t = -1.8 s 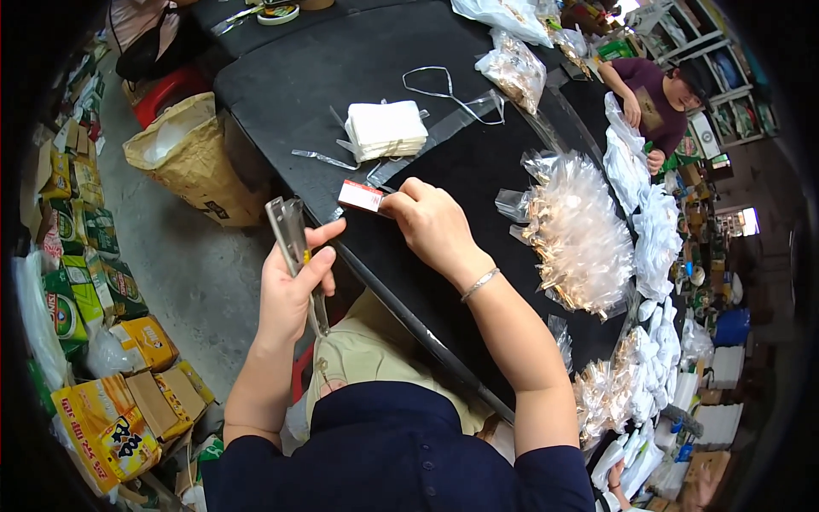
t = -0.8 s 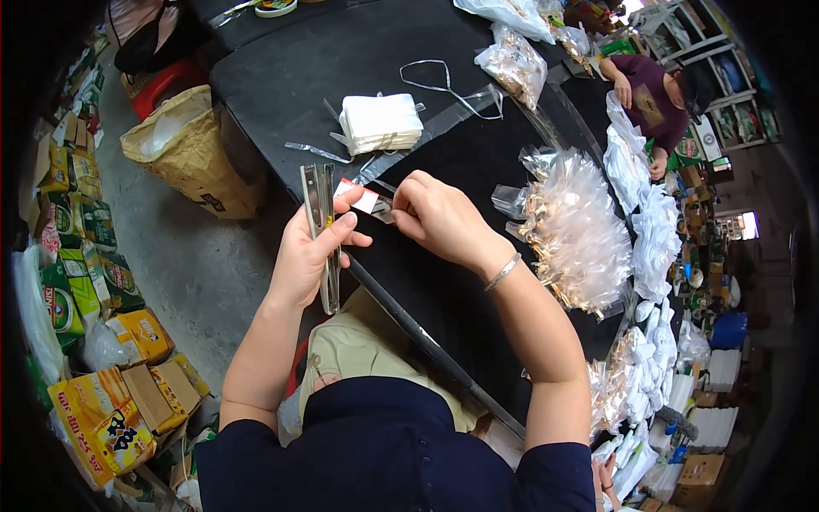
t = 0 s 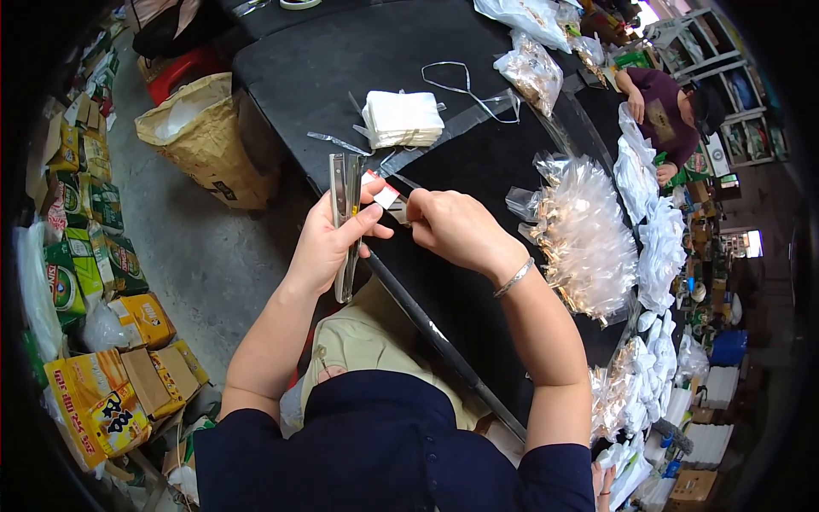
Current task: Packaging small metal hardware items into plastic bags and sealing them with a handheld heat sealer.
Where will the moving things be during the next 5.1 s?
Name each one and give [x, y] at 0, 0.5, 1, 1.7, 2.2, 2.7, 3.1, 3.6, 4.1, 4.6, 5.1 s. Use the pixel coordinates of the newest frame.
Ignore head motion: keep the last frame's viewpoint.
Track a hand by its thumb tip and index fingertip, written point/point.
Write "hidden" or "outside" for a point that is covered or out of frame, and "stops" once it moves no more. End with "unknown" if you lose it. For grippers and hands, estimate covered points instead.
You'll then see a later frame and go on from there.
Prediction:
grey metal stapler: [346, 225] [343, 230] [359, 270] [448, 344] [480, 372] [510, 388] [501, 429] [566, 379] [578, 389] [561, 390] [571, 327]
strip of staples: hidden [400, 200] [408, 198] [494, 304] hidden hidden hidden hidden hidden hidden hidden
small clear bag of gold metal parts: hidden hidden hidden hidden hidden [546, 367] [546, 367] [543, 366] [559, 373] [548, 385] [538, 380]
left hand: [373, 205]/[373, 194] [369, 207]/[368, 197] [379, 248]/[384, 243] [447, 295]/[473, 327] [492, 326]/[505, 354] [513, 336]/[526, 358] [519, 414]/[496, 422] [529, 353]/[530, 343] [536, 362]/[541, 358] [537, 380]/[545, 379] [525, 376]/[537, 364]
right hand: [421, 224]/[422, 217] [415, 206]/[412, 204] [426, 204]/[424, 199] [506, 311]/[512, 306] [531, 340]/[537, 329] [490, 421]/[527, 411] [502, 425]/[526, 398] [552, 376]/[560, 368] [560, 381]/[571, 380] [548, 378]/[565, 374] [557, 333]/[570, 322]

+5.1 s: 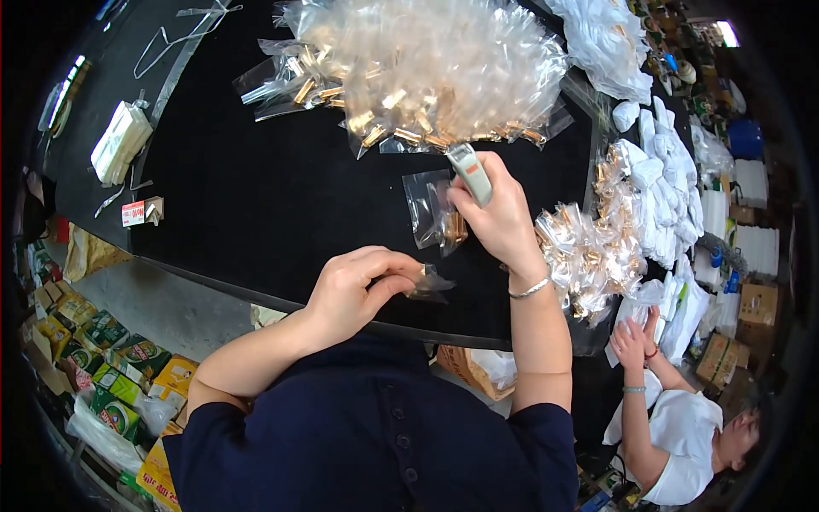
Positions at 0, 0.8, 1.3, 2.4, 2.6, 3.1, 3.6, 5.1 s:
grey metal stapler: [470, 174] [525, 234] [485, 267] [498, 303] [517, 301] [540, 297] [653, 282] [617, 243]
small clear bag of gold metal parts: [427, 282] [415, 268] [429, 277] [464, 271] hidden hidden hidden hidden
small clear bag of gold metal parts: [436, 211] [462, 235] [435, 257] [466, 272] hidden hidden hidden hidden
left hand: [407, 281]/[416, 259] [408, 265]/[407, 223] [423, 267]/[433, 265] [449, 288]/[446, 283] [465, 313]/[478, 285] [507, 268]/[555, 242] [577, 193]/[586, 180] [620, 198]/[609, 182]
right hand: [450, 192]/[465, 167] [485, 233]/[507, 216] [447, 267]/[473, 244] [463, 277]/[489, 273] [489, 277]/[512, 274] [534, 280]/[551, 280] [649, 270]/[646, 264] [609, 235]/[608, 235]

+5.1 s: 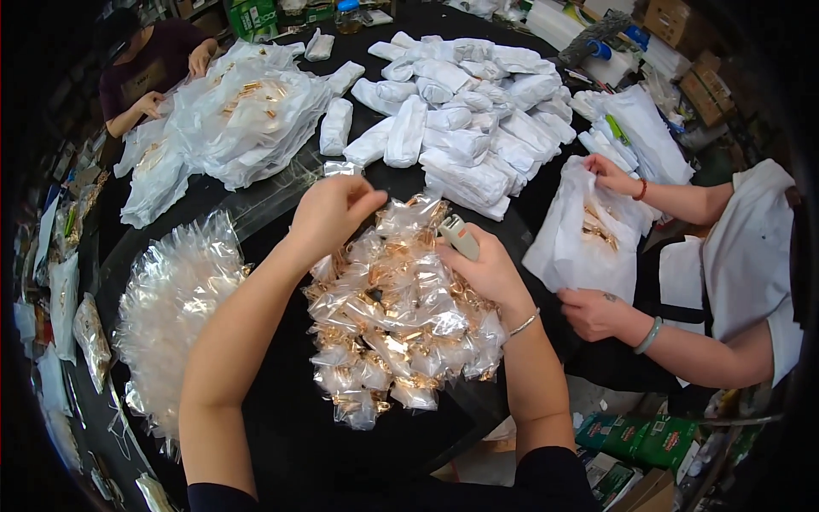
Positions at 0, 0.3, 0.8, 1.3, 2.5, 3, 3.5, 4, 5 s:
grey metal stapler: [459, 238] [523, 211] [522, 218] [516, 215] [463, 235] [502, 216] [284, 237] [265, 250] [325, 450]
folded clear packet of gold parts: [342, 170] [342, 170] [342, 170] [342, 170] [369, 206] hidden hidden hidden hidden
white paper-wrapped bundle: [463, 183] [458, 181] [456, 175] [426, 94] [436, 111] hidden hidden hidden hidden
small clear bag of gold metal parts: hidden hidden hidden hidden hidden hidden hidden [253, 286] [272, 469]
left hand: [392, 219]/[375, 217] [444, 177]/[419, 163] [439, 140]/[425, 146] [394, 110]/[377, 109] [367, 209]/[353, 188] [308, 396]/[296, 371] [306, 443]/[299, 435] [305, 448]/[295, 436] [275, 471]/[269, 462]
right hand: [439, 250]/[446, 243] [495, 204]/[500, 204] [489, 212]/[494, 204] [490, 211]/[490, 196] [448, 240]/[455, 210] [461, 225]/[459, 204] [273, 275]/[281, 248] [258, 284]/[261, 267] [299, 449]/[307, 442]

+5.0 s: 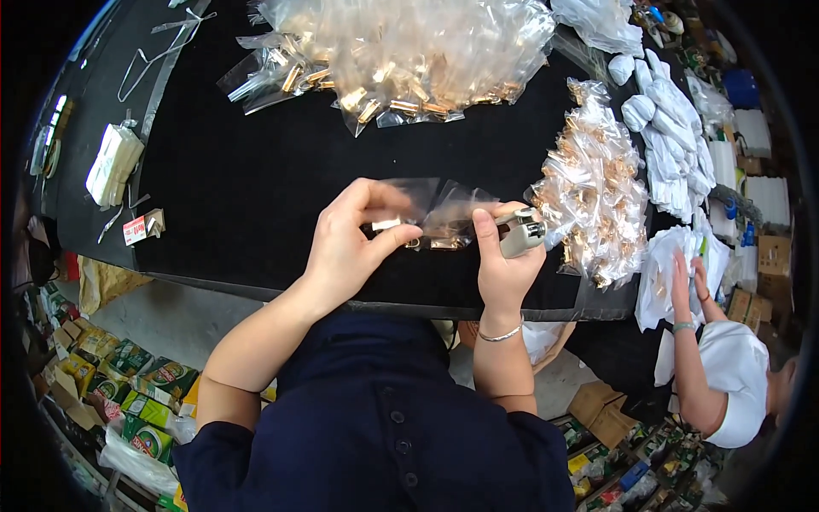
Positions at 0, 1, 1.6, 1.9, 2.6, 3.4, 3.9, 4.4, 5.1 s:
grey metal stapler: [520, 233] [512, 260] [502, 245] [498, 261] [438, 351] [413, 321] [454, 346] [513, 221] [556, 75]
small clear bag of gold metal parts: [399, 211] [430, 248] [434, 252] [447, 261] hidden hidden hidden hidden hidden
small clear bag of gold metal parts: [450, 220] [436, 243] [439, 250] [449, 260] hidden hidden hidden hidden hidden
left hand: [405, 214]/[404, 200] [427, 247]/[427, 242] [415, 252]/[415, 243] [434, 268]/[437, 255] [305, 369]/[309, 359] [323, 322]/[320, 314] [284, 368]/[281, 354] [424, 241]/[432, 215] [444, 83]/[443, 63]
right hand: [475, 213]/[494, 212] [456, 249]/[472, 242] [455, 234]/[468, 232] [453, 238]/[469, 239] [427, 361]/[431, 345] [414, 328]/[416, 311] [443, 353]/[448, 337] [484, 236]/[486, 207] [521, 79]/[532, 78]

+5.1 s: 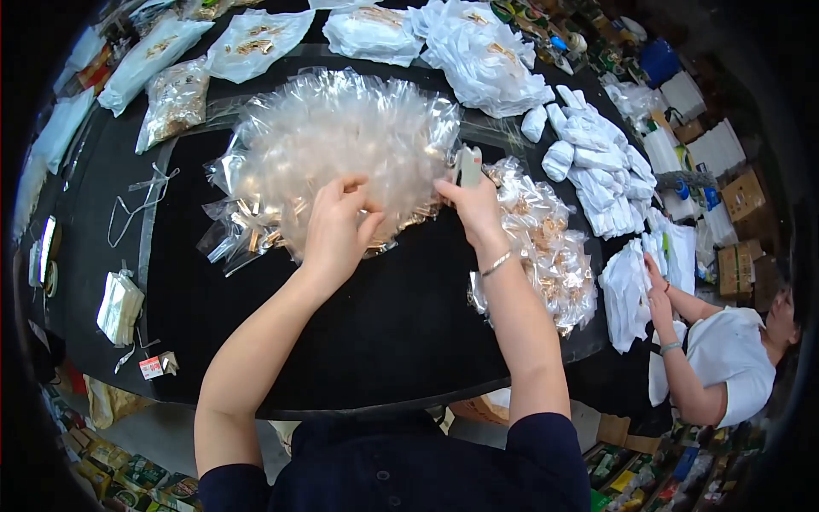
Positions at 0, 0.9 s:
grey metal stapler: [467, 169] [462, 325]
small clear bag of gold metal parts: [433, 192] [412, 329]
left hand: [373, 218]/[367, 202] [344, 356]/[337, 340]
right hand: [438, 185]/[449, 178] [420, 332]/[433, 319]

